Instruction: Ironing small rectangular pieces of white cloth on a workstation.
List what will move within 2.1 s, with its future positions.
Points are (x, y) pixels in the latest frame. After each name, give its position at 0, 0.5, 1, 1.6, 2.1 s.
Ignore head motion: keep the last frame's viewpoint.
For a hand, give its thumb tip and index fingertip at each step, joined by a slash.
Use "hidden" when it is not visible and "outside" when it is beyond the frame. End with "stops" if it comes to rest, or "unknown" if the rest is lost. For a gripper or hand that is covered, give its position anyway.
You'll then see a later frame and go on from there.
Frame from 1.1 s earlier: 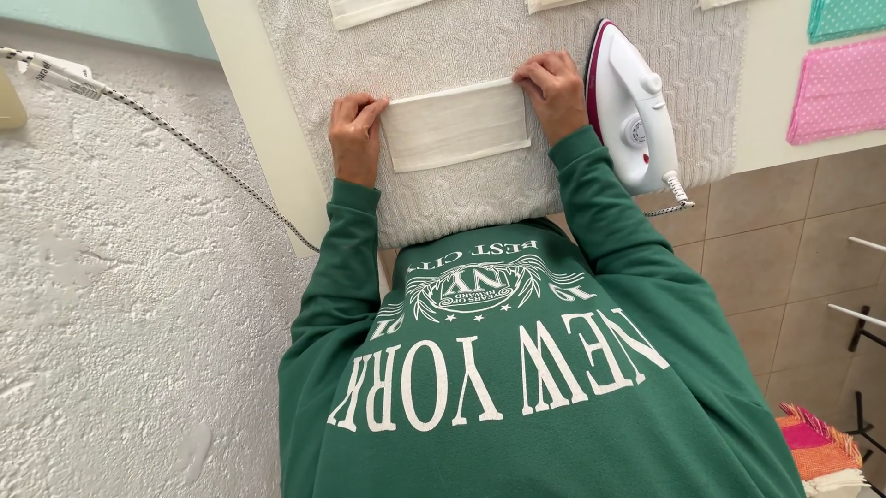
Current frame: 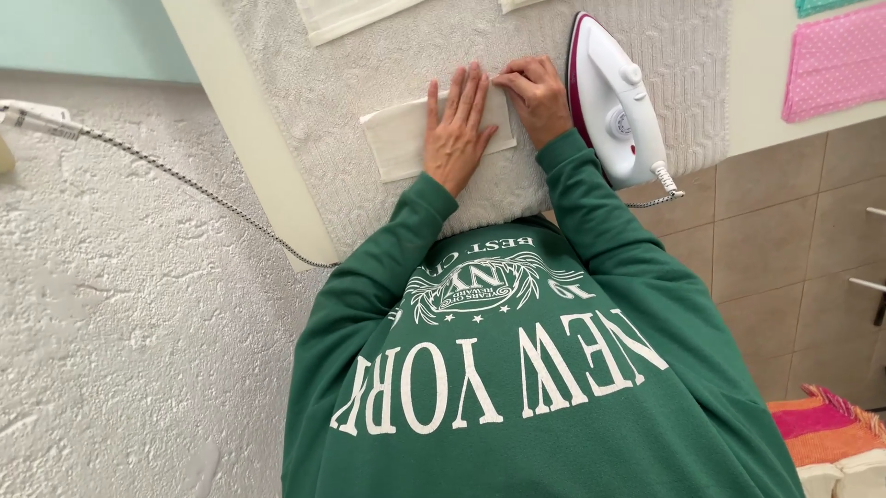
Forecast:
white and magenta iron: (615, 102) (611, 100) (568, 94) (557, 83) (530, 85)
left hand: (499, 124)/(483, 75) (497, 122)/(483, 75) (496, 120)/(483, 72) (461, 119)/(438, 76) (390, 120)/(371, 100)
right hand: (500, 81)/(497, 78) (609, 99)/(643, 68) (577, 103)/(599, 70) (562, 98)/(577, 62) (535, 96)/(554, 60)

